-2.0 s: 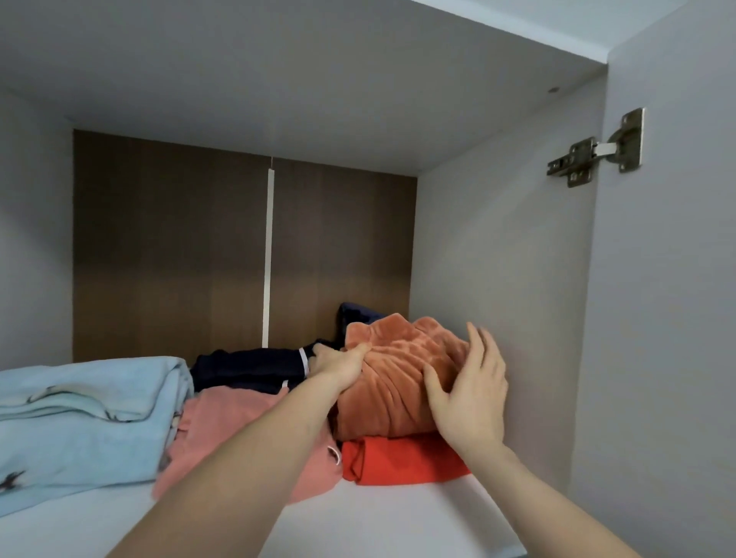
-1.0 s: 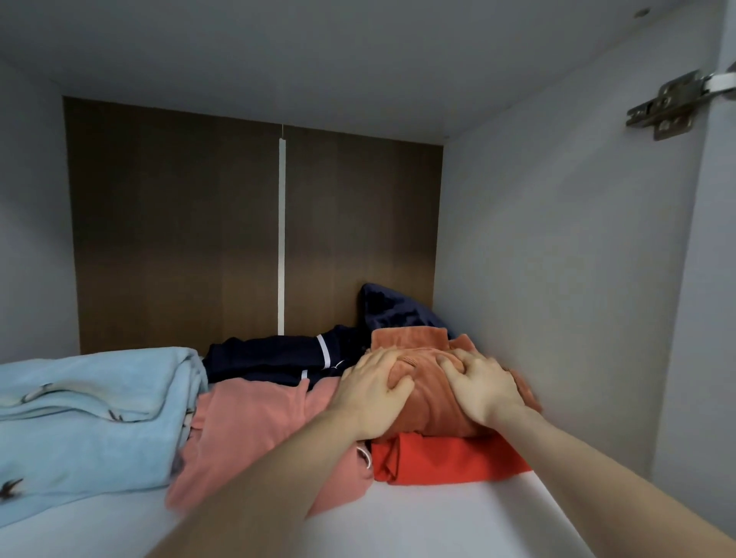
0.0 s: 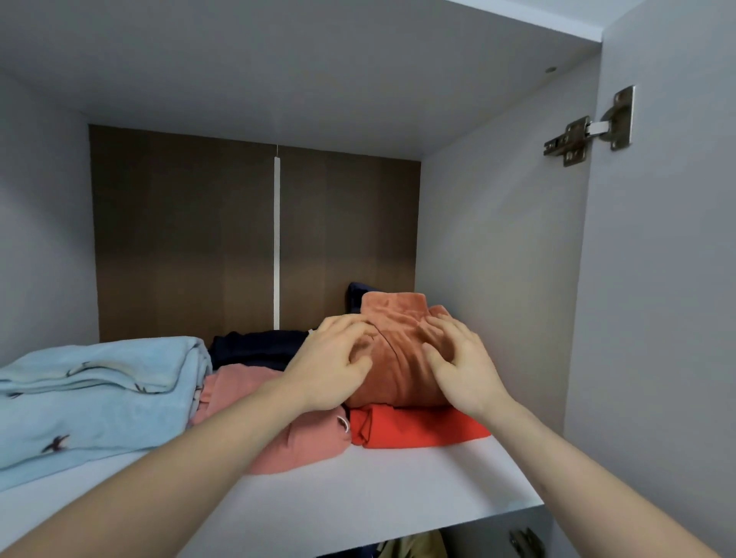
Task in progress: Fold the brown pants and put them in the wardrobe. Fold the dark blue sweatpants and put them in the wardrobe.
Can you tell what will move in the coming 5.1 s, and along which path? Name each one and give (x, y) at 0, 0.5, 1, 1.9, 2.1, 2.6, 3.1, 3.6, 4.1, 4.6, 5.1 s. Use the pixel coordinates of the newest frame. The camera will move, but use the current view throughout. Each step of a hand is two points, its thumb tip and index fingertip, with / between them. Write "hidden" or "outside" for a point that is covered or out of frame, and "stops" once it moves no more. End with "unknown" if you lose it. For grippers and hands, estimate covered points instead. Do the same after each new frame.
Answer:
left hand: (365, 354)/(379, 329) (245, 474)/(275, 418) unknown
right hand: (425, 346)/(425, 319) (360, 408)/(354, 368) unknown

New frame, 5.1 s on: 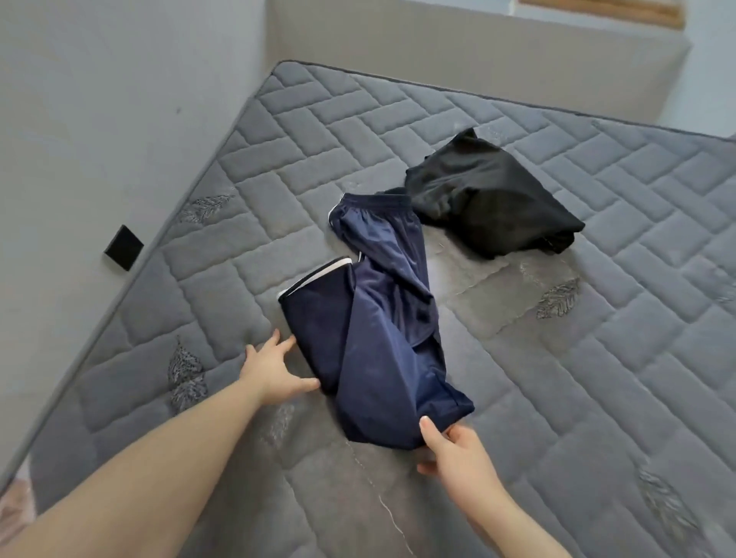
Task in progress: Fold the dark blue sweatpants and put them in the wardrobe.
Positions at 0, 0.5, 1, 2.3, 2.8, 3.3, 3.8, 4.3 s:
dark blue sweatpants with white stripes: (379, 328) outside hidden hidden hidden hidden hidden hidden
left hand: (323, 381)/(291, 331) outside/(313, 510) unknown
right hand: (419, 422)/(417, 430) outside unknown

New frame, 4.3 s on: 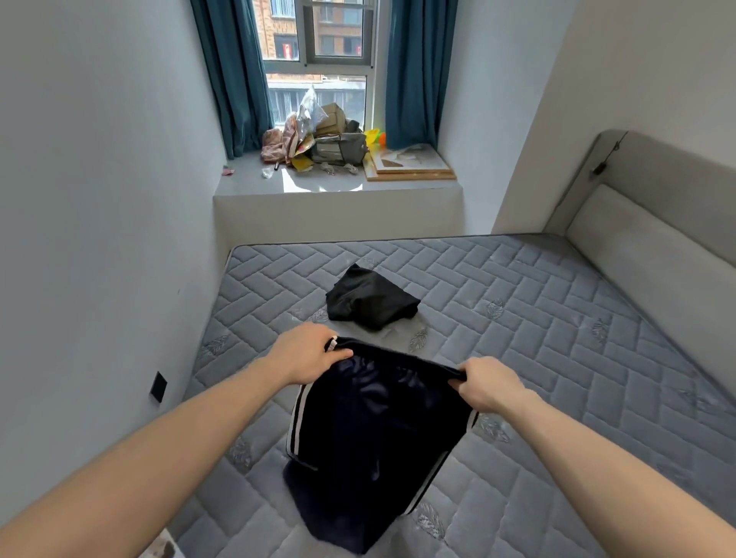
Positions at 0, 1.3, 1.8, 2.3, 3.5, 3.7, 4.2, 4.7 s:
dark blue sweatpants with white stripes: (377, 431) (403, 256) (380, 445) (378, 496) (414, 466) (409, 462) (399, 437) (410, 427)
left hand: (353, 347)/(328, 356) (359, 267)/(357, 268) (349, 487)/(338, 495) outside outside outside (359, 482)/(367, 469) (372, 458)/(365, 445)
right hand: (456, 377)/(461, 386) (469, 268)/(457, 266) (444, 496)/(432, 489) outside outside/(478, 552) (462, 543)/(455, 528) (400, 467)/(403, 469) (452, 458)/(451, 459)

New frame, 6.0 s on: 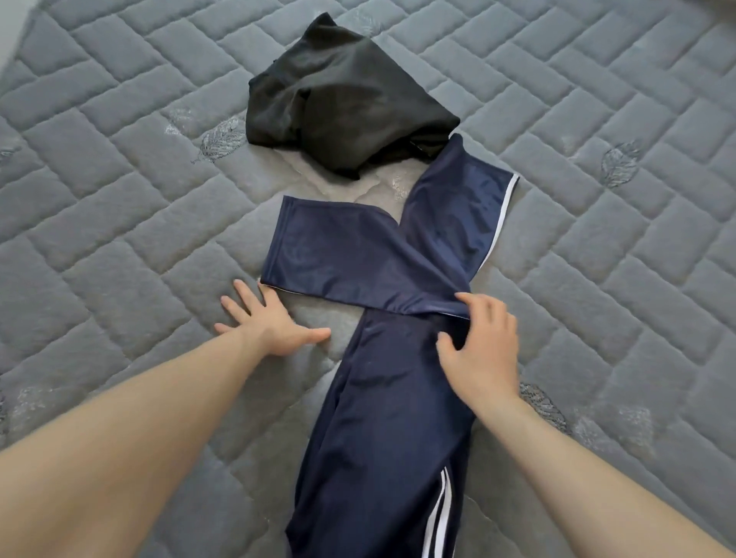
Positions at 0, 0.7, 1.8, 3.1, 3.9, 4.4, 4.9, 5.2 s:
dark blue sweatpants with white stripes: (397, 357) (407, 314) (420, 316) (398, 481) (375, 553) outside (423, 504) (419, 451)
left hand: (334, 330)/(259, 282) (347, 326)/(249, 273) (348, 327)/(253, 272) outside outside outside (336, 489)/(354, 489) (348, 419)/(352, 424)
right hand: (437, 336)/(451, 297) (473, 154)/(462, 164) (514, 140)/(512, 146) outside outside outside (528, 557)/(477, 541) (484, 457)/(473, 455)

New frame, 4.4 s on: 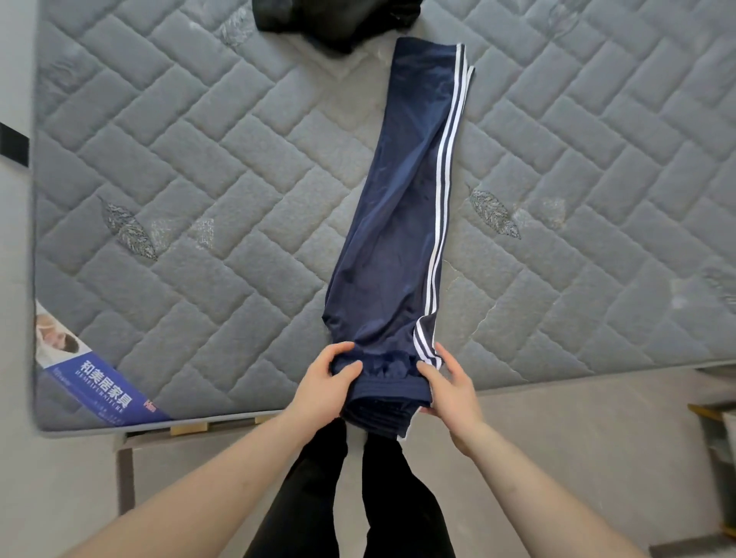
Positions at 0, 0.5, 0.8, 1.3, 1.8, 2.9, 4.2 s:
dark blue sweatpants with white stripes: (391, 270) (408, 209) (407, 207) (402, 209) (398, 268) (408, 215) (411, 253)
left hand: (360, 370)/(355, 347) (363, 200)/(372, 206) (364, 190)/(367, 196) (363, 264)/(338, 266) (347, 340)/(342, 346) (368, 142)/(366, 170) (375, 206)/(351, 177)
right hand: (417, 367)/(429, 344) (460, 223)/(438, 233) (444, 205)/(439, 211) (421, 258)/(433, 260) (424, 336)/(428, 337) (475, 174)/(456, 196) (459, 242)/(478, 259)

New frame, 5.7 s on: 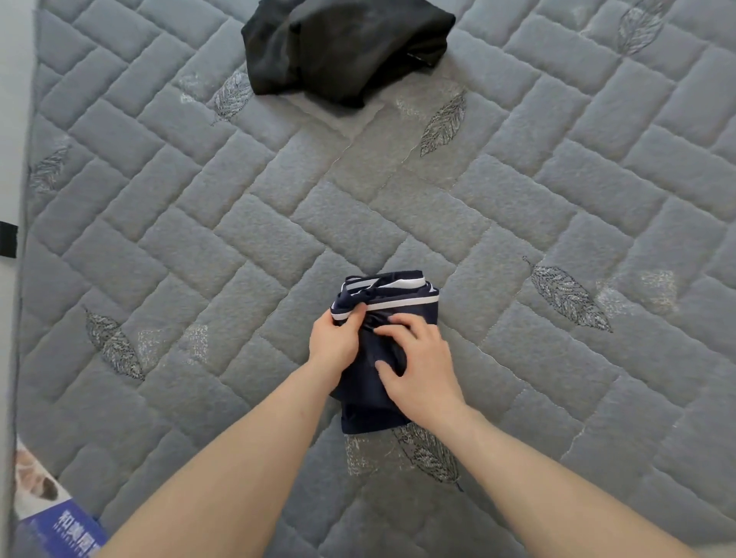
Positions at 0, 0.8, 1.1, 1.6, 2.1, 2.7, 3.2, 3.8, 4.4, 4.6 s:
dark blue sweatpants with white stripes: (379, 349) (404, 359) (405, 357) (444, 476) hidden hidden hidden hidden hidden hidden
left hand: (363, 302)/(362, 309) (365, 381)/(321, 363) (379, 360)/(345, 303) (403, 460)/(401, 425) unknown
right hand: (380, 363)/(377, 326) (427, 349)/(465, 336) (413, 368)/(451, 349) (481, 480)/(495, 431) unknown

